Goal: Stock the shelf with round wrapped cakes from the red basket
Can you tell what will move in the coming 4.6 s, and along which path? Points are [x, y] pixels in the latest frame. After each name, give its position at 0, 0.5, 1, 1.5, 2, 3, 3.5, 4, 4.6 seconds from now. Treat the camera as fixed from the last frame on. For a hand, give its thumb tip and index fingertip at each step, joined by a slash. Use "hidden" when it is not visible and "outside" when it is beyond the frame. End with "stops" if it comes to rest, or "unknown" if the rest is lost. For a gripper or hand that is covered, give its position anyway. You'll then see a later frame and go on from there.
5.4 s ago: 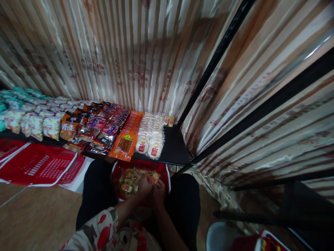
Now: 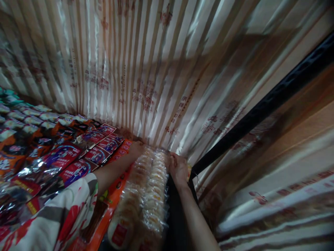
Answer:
right hand: [173, 157]/[170, 155] [154, 148]/[153, 148] [153, 147]/[151, 147] [155, 148]/[152, 149] [154, 149]/[152, 151] [153, 154]/[153, 155] [154, 154]/[153, 156] [153, 154]/[152, 156] [154, 157]/[152, 159]

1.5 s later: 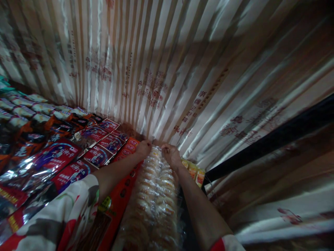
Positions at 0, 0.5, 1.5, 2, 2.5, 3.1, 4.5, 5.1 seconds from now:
left hand: [151, 147]/[152, 147] [150, 148]/[147, 148] [149, 151]/[151, 151] [148, 153]/[146, 154] [147, 156]/[149, 156] [147, 159]/[146, 163] [143, 164]/[145, 165] [145, 164]/[145, 164]
right hand: [164, 150]/[160, 150] [162, 151]/[160, 153] [162, 157]/[161, 157] [164, 157]/[162, 159] [163, 158]/[161, 160] [163, 161]/[161, 163] [161, 165]/[159, 168] [161, 170]/[160, 174]

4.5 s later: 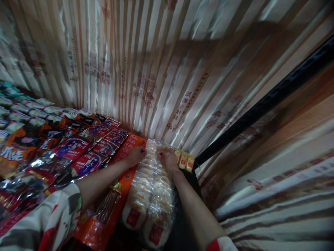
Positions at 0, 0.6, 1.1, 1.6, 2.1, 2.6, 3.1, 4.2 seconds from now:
left hand: [144, 153]/[145, 155] [145, 153]/[145, 154] [145, 159]/[145, 160] [144, 156]/[145, 158] [143, 165]/[143, 167] [142, 161]/[143, 162] [142, 167]/[142, 168] [140, 171]/[138, 171]
right hand: [159, 154]/[157, 156] [159, 157]/[157, 160] [159, 156]/[157, 158] [156, 161]/[155, 165] [156, 161]/[155, 164] [155, 165]/[154, 164] [157, 166]/[155, 168] [154, 169]/[153, 172]

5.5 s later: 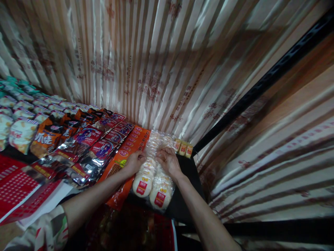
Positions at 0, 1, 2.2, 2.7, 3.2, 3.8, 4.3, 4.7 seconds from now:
left hand: [144, 158]/[145, 159] [142, 166]/[142, 166] [140, 170]/[139, 172] [141, 168]/[140, 170] [145, 163]/[146, 162] [167, 134]/[168, 134] stops
right hand: [156, 157]/[157, 157] [157, 161]/[156, 163] [154, 166]/[155, 168] [151, 174]/[154, 173] [169, 157]/[166, 155] [178, 136]/[175, 137] unknown

